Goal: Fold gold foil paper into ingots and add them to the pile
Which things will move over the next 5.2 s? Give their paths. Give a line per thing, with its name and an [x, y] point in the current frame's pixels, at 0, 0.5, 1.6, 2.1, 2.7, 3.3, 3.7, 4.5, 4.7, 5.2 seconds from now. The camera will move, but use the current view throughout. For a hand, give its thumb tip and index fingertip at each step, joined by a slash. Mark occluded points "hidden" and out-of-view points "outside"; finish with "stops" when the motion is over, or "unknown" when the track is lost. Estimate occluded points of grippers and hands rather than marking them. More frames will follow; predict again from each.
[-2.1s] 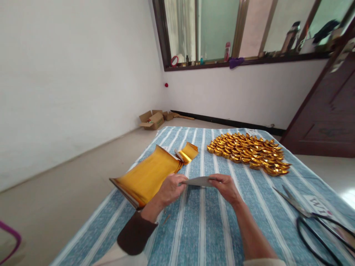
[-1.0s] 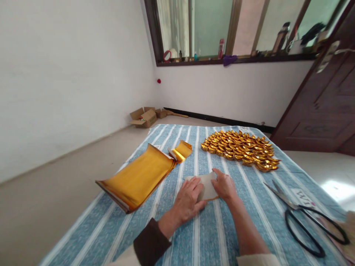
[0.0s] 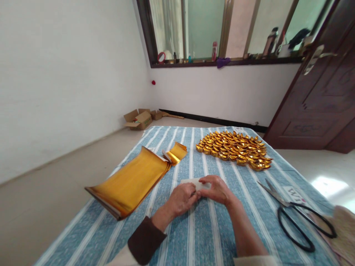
small gold foil sheet: [196, 185] [198, 184] [202, 194] [201, 201] [199, 200] [202, 205] stops
left hand: [199, 194]/[196, 199] [192, 195]/[196, 197] [193, 202]/[199, 207] [193, 204]/[197, 208] [206, 223]/[211, 212] [219, 244]/[214, 213] [221, 244]/[214, 214] [219, 244]/[214, 212] stops
right hand: [199, 193]/[198, 183] [206, 191]/[201, 190] [212, 202]/[208, 205] [212, 202]/[209, 204] [211, 201]/[209, 203] [214, 200]/[212, 196] [216, 199]/[217, 198] [216, 196]/[219, 202] stops

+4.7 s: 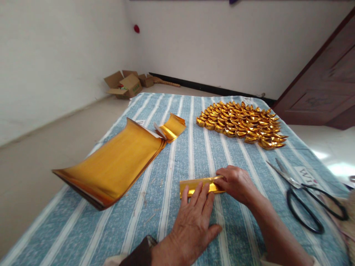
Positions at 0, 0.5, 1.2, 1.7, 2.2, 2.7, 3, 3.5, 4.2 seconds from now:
left hand: [219, 224]/[214, 194] [219, 225]/[215, 193] [222, 227]/[216, 192] [218, 223]/[213, 189] [217, 230]/[211, 192] [196, 229]/[192, 197] [191, 231]/[187, 199] [190, 227]/[189, 198] [191, 227]/[190, 197]
right hand: [217, 177]/[221, 183] [218, 177]/[221, 182] [211, 182]/[212, 187] [214, 186]/[213, 188] [214, 187]/[212, 186] [215, 186]/[211, 184] [218, 187]/[211, 185] [227, 186]/[218, 186] [197, 192]/[195, 187]

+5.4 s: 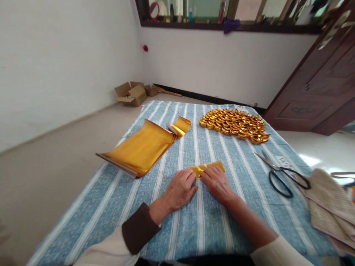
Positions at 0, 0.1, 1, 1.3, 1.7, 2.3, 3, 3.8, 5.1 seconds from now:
small gold foil sheet: [204, 169] [203, 169] [204, 160] stops
left hand: [197, 186]/[198, 179] [194, 182]/[196, 177] [199, 172]/[194, 175] [200, 171]/[195, 173] [195, 169]/[196, 170] [194, 167]/[195, 171] [196, 168]/[197, 169] [206, 188]/[206, 171] [205, 189]/[206, 172]
right hand: [201, 177]/[202, 181] [202, 177]/[202, 181] [200, 173]/[203, 172] [201, 171]/[203, 173] [203, 169]/[203, 174] [203, 169]/[203, 171] [203, 165]/[204, 170] stops

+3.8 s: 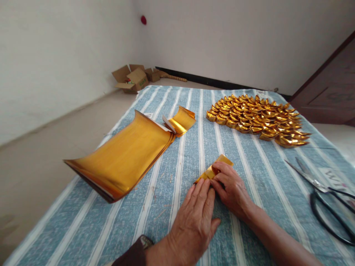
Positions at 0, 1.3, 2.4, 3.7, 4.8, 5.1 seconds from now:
left hand: [215, 214]/[216, 191] [214, 215]/[215, 190] [215, 216]/[216, 190] [221, 217]/[216, 191] stops
right hand: [213, 179]/[214, 187] [212, 179]/[213, 186] [213, 179]/[212, 185] [216, 179]/[212, 182] [212, 183]/[204, 176] [213, 183]/[204, 176]

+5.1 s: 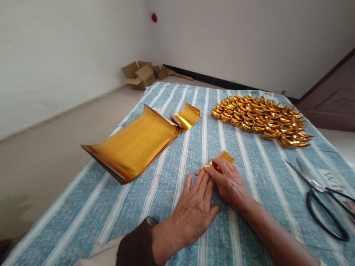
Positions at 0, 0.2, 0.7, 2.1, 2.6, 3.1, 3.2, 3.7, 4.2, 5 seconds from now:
small gold foil sheet: [216, 163] [216, 163] [215, 164] [215, 163] [213, 165] [215, 166] [215, 165] [213, 167] [212, 169] [208, 176]
left hand: [220, 206]/[216, 180] [220, 208]/[214, 182] [220, 210]/[211, 183] [223, 213]/[211, 182] [224, 212]/[211, 181] [218, 202]/[210, 177] [214, 198]/[208, 175] [208, 187]/[204, 171] [206, 180]/[205, 169] [202, 175]/[203, 169]
right hand: [213, 176]/[205, 169] [213, 176]/[205, 168] [213, 175]/[206, 169] [212, 173]/[204, 169] [215, 172]/[210, 166] [226, 165]/[224, 155] [226, 164]/[224, 157] [230, 165]/[225, 166] [229, 169]/[222, 170] [221, 184]/[214, 190]

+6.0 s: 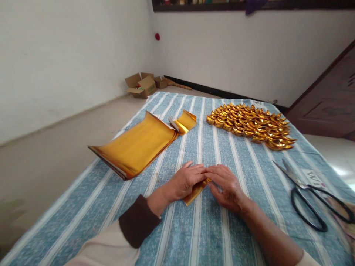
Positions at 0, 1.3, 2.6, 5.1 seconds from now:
small gold foil sheet: [197, 190] [194, 188] [201, 180] [187, 217]
left hand: [200, 179]/[210, 178] [186, 201]/[192, 196] [189, 181]/[185, 190] [199, 187]/[201, 186]
right hand: [210, 182]/[202, 177] [197, 196]/[201, 188] [199, 191]/[201, 194] unknown

